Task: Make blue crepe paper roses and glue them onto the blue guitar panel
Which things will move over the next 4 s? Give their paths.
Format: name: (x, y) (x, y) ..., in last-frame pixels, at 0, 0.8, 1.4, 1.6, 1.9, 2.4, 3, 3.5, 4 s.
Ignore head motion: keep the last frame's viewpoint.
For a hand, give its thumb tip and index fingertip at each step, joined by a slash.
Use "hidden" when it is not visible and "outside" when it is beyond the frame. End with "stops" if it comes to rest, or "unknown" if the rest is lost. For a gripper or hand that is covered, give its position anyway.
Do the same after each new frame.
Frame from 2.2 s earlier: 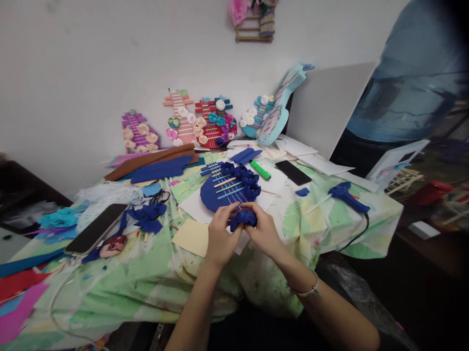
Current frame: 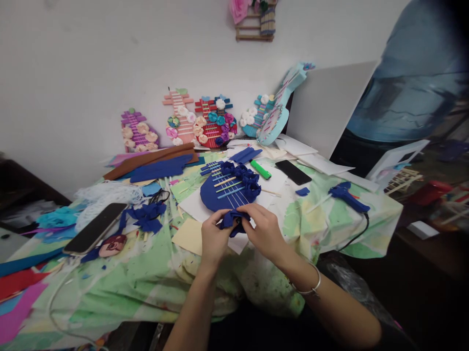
blue crepe paper rose: (233, 221) (233, 221) (233, 218) (234, 216) (236, 203) (241, 200) (241, 198) (242, 196) (243, 193)
left hand: (237, 219)/(235, 212) (235, 216)/(228, 212) (234, 214)/(228, 210) (237, 215)/(233, 210) (238, 205)/(236, 200) (241, 200)/(238, 200) (241, 198)/(236, 193) (244, 199)/(241, 201) (240, 198)/(241, 201)
right hand: (246, 217)/(236, 212) (245, 221)/(239, 209) (242, 222)/(238, 205) (245, 220)/(241, 206) (252, 208)/(250, 196) (332, 193)/(335, 186) (343, 202)/(354, 196) unknown

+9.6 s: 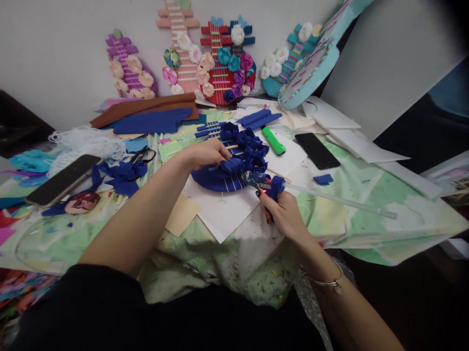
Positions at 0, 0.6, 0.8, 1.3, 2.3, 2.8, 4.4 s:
blue crepe paper rose: (232, 167) (232, 167) (233, 167) (232, 167) (234, 167) (242, 171) (238, 176)
blue hot glue gun: (268, 185) (267, 188) (270, 191) (268, 187) (267, 193) (304, 200) (385, 193)
left hand: (226, 168)/(227, 168) (222, 166)/(230, 168) (222, 165)/(230, 167) (226, 167)/(229, 168) (225, 165)/(232, 167) (234, 171)/(236, 173) (199, 157)/(187, 162)
right hand: (260, 193)/(268, 216) (261, 198)/(269, 217) (263, 199)/(271, 219) (260, 196)/(268, 215) (261, 201)/(262, 205) (291, 210)/(289, 216) (387, 199)/(392, 194)

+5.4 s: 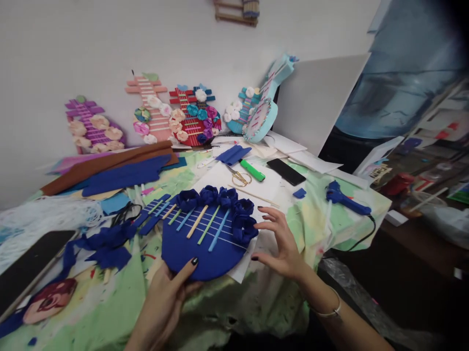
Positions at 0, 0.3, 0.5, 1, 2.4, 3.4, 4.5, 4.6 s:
right hand: (252, 250)/(255, 227) (256, 255)/(255, 236) (253, 259)/(250, 246) (250, 248)/(248, 244) (250, 242)/(248, 238) (248, 240)/(248, 240) (255, 231)/(253, 236) (255, 230)/(252, 235)

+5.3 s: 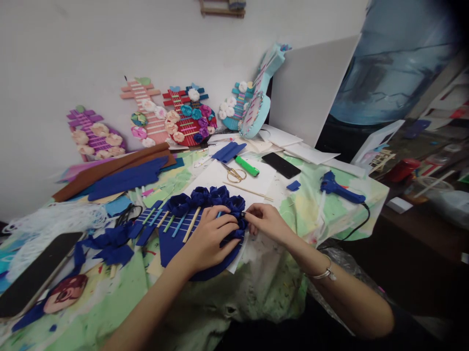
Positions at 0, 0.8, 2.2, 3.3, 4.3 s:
blue crepe paper rose: (238, 227) (237, 226) (238, 227) (217, 201) (218, 208)
blue guitar panel: (195, 231) (193, 231) (195, 231) (188, 176) (191, 185)
left hand: (238, 238)/(241, 232) (236, 240)/(241, 230) (229, 235)/(235, 221) (161, 181)/(159, 177) (165, 184)/(167, 179)
right hand: (243, 214)/(245, 220) (245, 216)/(243, 214) (246, 230)/(244, 216) (257, 211)/(254, 207) (216, 207)/(216, 211)

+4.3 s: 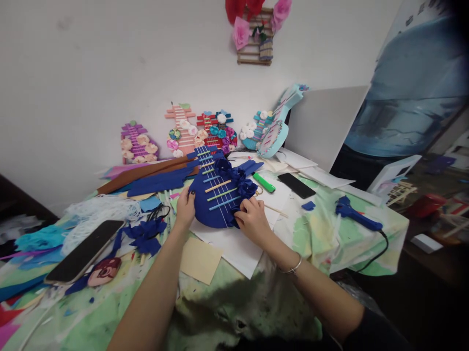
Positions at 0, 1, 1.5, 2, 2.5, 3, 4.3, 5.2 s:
blue crepe paper rose: (238, 216) (238, 188) (239, 177) (241, 179) (228, 170) (227, 167) (231, 200) (225, 200)
blue guitar panel: (217, 193) (220, 190) (221, 189) (217, 187) (205, 182) (213, 182) (227, 193) (228, 194)
right hand: (237, 215)/(236, 219) (255, 183)/(249, 178) (245, 193)/(240, 196) (244, 197)/(244, 198) (360, 184)/(332, 183) (254, 200)/(249, 189) (240, 208)/(237, 204) (241, 207)/(241, 201)

